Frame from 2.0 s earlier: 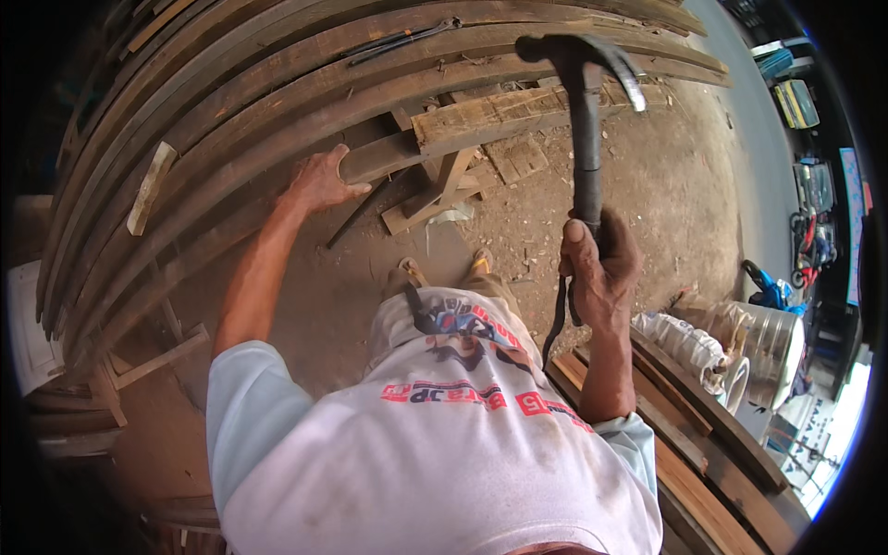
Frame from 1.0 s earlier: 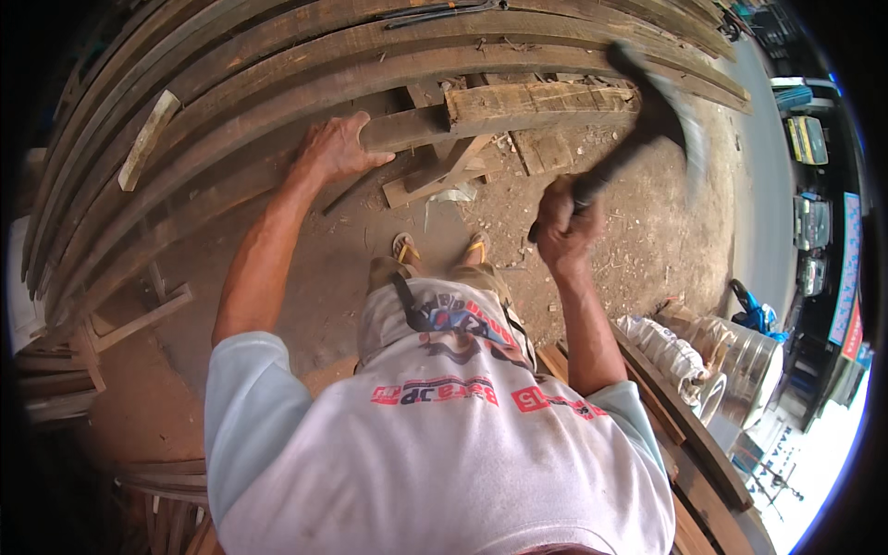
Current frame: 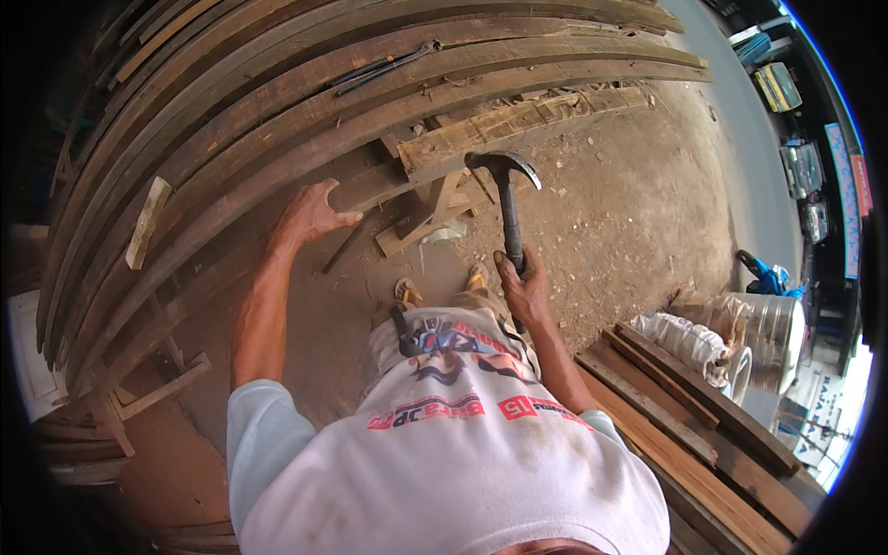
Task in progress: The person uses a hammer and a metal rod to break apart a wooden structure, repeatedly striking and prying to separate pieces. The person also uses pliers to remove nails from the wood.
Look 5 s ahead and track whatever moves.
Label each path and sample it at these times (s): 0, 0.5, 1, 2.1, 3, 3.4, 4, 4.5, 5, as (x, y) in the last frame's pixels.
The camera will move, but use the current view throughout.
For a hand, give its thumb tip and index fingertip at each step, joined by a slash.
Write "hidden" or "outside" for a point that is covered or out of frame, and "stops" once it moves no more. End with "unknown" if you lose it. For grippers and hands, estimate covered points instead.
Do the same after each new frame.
claw hammer with black wrapped handle: (509, 215) (535, 254) (535, 199) (579, 164) (399, 172) (327, 191) (360, 189) (386, 143) (397, 145)
long wooden beam with a short plank nailed on: (368, 187) (363, 178) (373, 206) (377, 206) (374, 215) (371, 225) (378, 209) stops
left hand: (355, 221)/(331, 180) (341, 211)/(326, 173) (346, 239)/(346, 199) (364, 195)/(339, 215) (353, 196)/(332, 210) (352, 200)/(334, 208) (354, 193)/(339, 207) (348, 194)/(333, 204) (345, 196)/(332, 208)
right hand: (496, 256)/(504, 264) (524, 282)/(529, 292) (553, 238)/(540, 215) (613, 140)/(613, 129) (293, 210)/(302, 180) (323, 242)/(317, 192) (359, 238)/(351, 193) (291, 151)/(330, 141) (295, 164)/(318, 138)

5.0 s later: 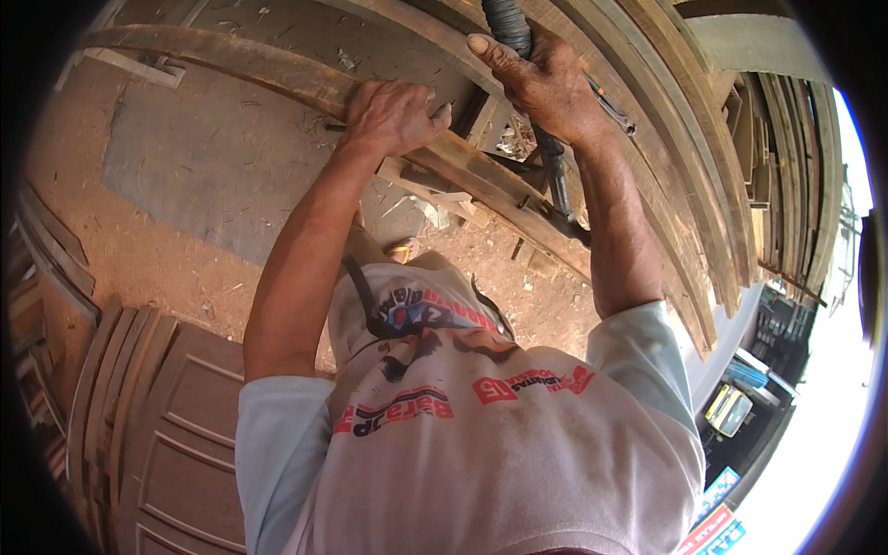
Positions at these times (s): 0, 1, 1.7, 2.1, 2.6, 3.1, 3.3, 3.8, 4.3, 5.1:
claw hammer with black wrapped handle: (549, 146) (570, 192) (560, 126) (577, 145) (589, 176) (585, 206) (564, 139) (585, 128) (474, 252) (662, 314)
long wooden beam with a short plank nailed on: (441, 153) (433, 145) (429, 149) (435, 154) (417, 143) (408, 139) (409, 132) (406, 128) (422, 130) (450, 146)
left hand: (444, 109)/(420, 102) (437, 103)/(414, 94) (442, 107)/(416, 94) (448, 119)/(426, 97) (505, 237)/(493, 172) (502, 237)/(490, 173) (523, 231)/(529, 156) (506, 220)/(496, 155) (516, 231)/(508, 174) (494, 217)/(498, 156)
right hand: (480, 45)/(513, 57) (519, 74)/(544, 81) (529, 4)/(536, 35) (569, 21)/(580, 52) (608, 47)/(608, 72) (591, 65)/(604, 71) (525, 119)/(570, 105) (525, 122)/(571, 99) (454, 237)/(507, 219) (687, 430)/(716, 343)

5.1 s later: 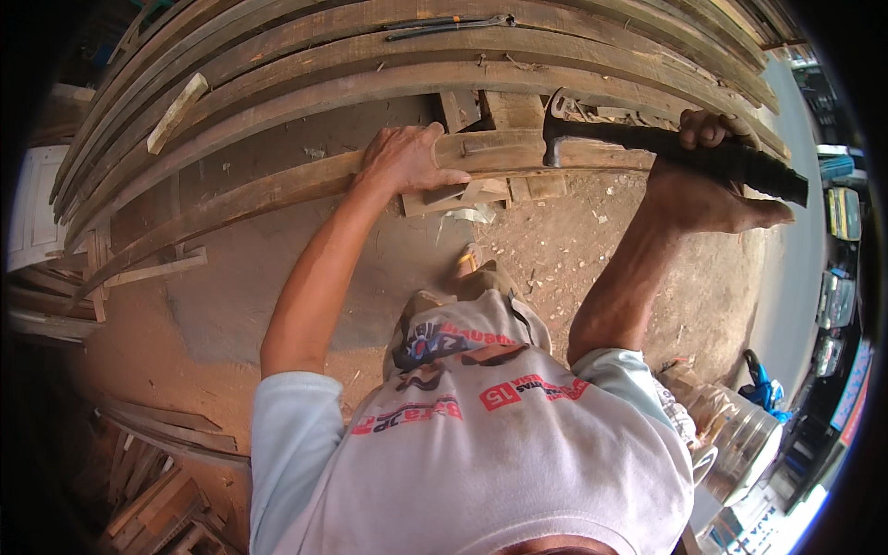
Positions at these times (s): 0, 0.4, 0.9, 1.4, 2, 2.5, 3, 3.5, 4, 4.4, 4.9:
claw hammer with black wrapped handle: (652, 140) (598, 204) (522, 201) (648, 263) (666, 343) (513, 220) (499, 254) (595, 440) (491, 258) (527, 218) (554, 213)
long wooden beam with a short plank nailed on: (388, 162) (451, 154) (418, 159) (367, 169) (366, 170) (369, 170) (369, 170) (368, 170) (390, 170) (402, 139) (386, 132)
left hand: (465, 184)/(433, 138) (454, 188)/(420, 144) (410, 186)/(406, 114) (382, 195)/(361, 149) (384, 192)/(362, 150) (386, 191)/(364, 149) (389, 194)/(371, 152) (385, 191)/(363, 153) (369, 192)/(360, 149) (341, 176)/(349, 130) (346, 163)/(333, 127)
right hand: (783, 246)/(727, 121) (671, 261)/(639, 226) (510, 238)/(510, 249) (527, 317)/(546, 284) (518, 369)/(535, 320) (483, 302)/(498, 300) (475, 288)/(490, 305) (524, 377)/(546, 320) (470, 295)/(478, 299) (523, 269)/(532, 272) (541, 250)/(542, 261)

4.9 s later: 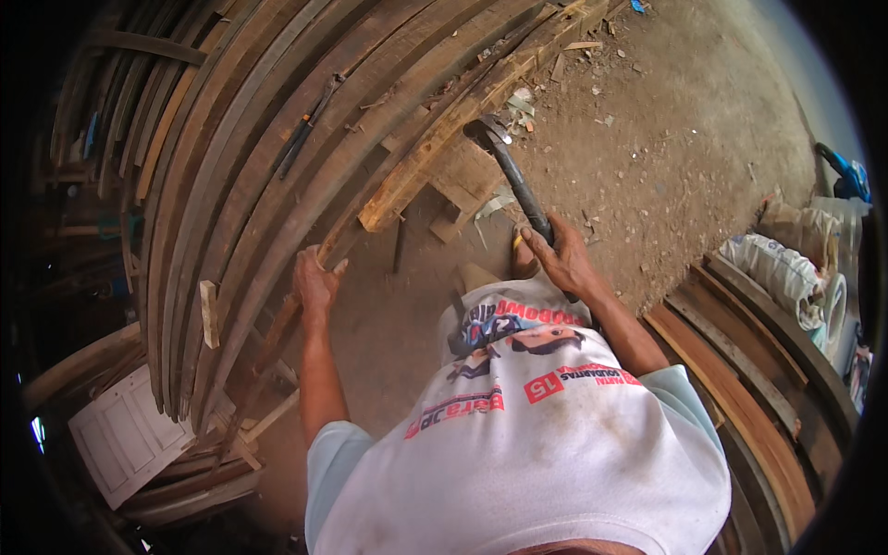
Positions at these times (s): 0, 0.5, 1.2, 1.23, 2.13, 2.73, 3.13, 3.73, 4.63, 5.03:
claw hammer with black wrapped handle: (519, 187) (504, 198) (502, 182) (502, 177) (479, 197) (487, 193) (491, 164) (536, 187) (500, 135) (480, 102)
small pale wooden block: (209, 314) (209, 314) (209, 314) (209, 314) (221, 305) (228, 314) (395, 213) (420, 226) (409, 193) (405, 188)
left hand: (345, 262)/(316, 244) (349, 271)/(329, 240) (354, 258)/(341, 240) (352, 253)/(340, 239) (228, 313)/(210, 308) (233, 312)/(224, 316) (429, 240)/(397, 223) (445, 230)/(440, 218) (421, 195)/(417, 183) (410, 201)/(425, 187)
right hand: (526, 232)/(542, 235) (505, 245)/(523, 244) (494, 229)/(512, 238) (495, 227)/(513, 237) (471, 241)/(490, 248) (482, 225)/(497, 225) (507, 195)/(522, 195) (549, 236)/(561, 231) (545, 148)/(511, 131) (468, 127)/(461, 115)

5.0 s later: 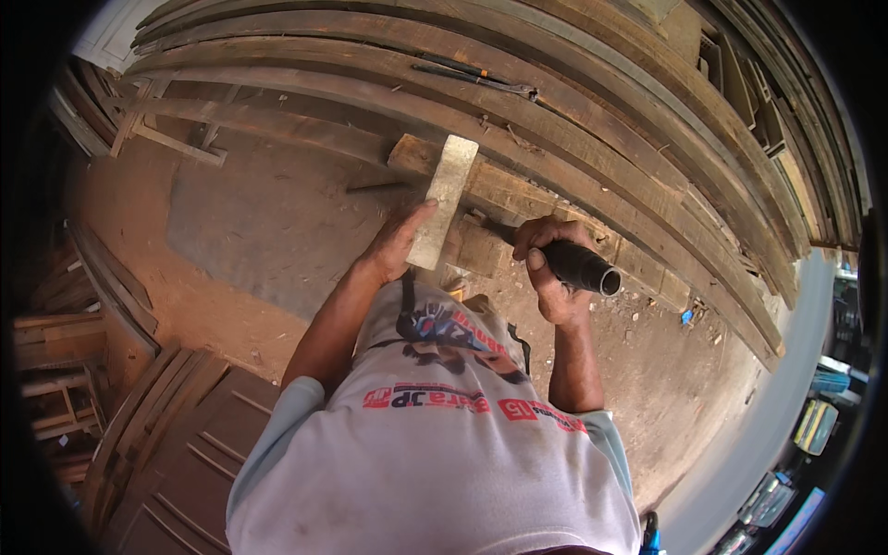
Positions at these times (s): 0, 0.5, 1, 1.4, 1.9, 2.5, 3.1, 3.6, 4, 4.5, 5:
claw hammer with black wrapped handle: (552, 254) (438, 112) (380, 126) (389, 120) (367, 115) (353, 113) (352, 113) (361, 109) (494, 105) (491, 103) (576, 195)
small pale wooden block: (443, 201) (430, 189) (442, 199) (441, 182) (439, 189) (429, 195) (436, 194) (435, 201) (435, 201) (445, 181) (455, 185)
left hand: (429, 204)/(446, 209) (436, 195)/(446, 196) (454, 193)/(454, 194) (474, 204)/(432, 190) (461, 215)/(430, 200) (458, 216)/(425, 208) (447, 202)/(400, 197) (354, 132)/(301, 162) (346, 123)/(298, 149) (465, 215)/(404, 175) (453, 210)/(432, 161)
right hand: (526, 251)/(534, 240) (401, 30)/(417, 39) (287, 108)/(312, 93) (264, 94)/(295, 71) (227, 81)/(252, 86) (236, 81)/(254, 83) (234, 75)/(255, 74) (256, 66)/(270, 67) (459, 26)/(467, 17) (448, 9)/(449, 13) (638, 197)/(631, 160)

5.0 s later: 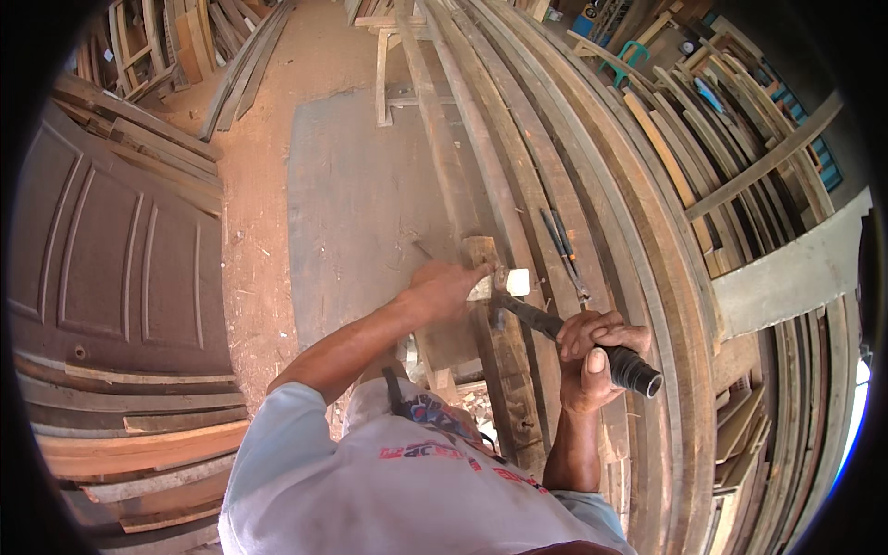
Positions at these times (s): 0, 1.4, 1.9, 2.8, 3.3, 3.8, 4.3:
claw hammer with black wrapped handle: (552, 327) (592, 458) (596, 554) (537, 548) (531, 534) (517, 487) (580, 503)
long wooden beam with a short plank nailed on: (465, 215) (465, 215) (465, 215) (461, 210) (460, 199) (450, 168) (463, 187)
small pale wooden block: (488, 284) (438, 312) (468, 462) (477, 451) (474, 443) (441, 406) (457, 412)
left hand: (467, 306)/(489, 268) (416, 333)/(425, 317) (473, 443)/(470, 445) (501, 437)/(489, 442) (492, 420)/(477, 432) (436, 397)/(437, 397) (424, 442)/(435, 399)
right hand: (588, 357)/(602, 342) (646, 488)/(646, 472) outside (560, 509)/(553, 523) (555, 505)/(550, 518) (524, 456)/(520, 467) (571, 480)/(574, 484)

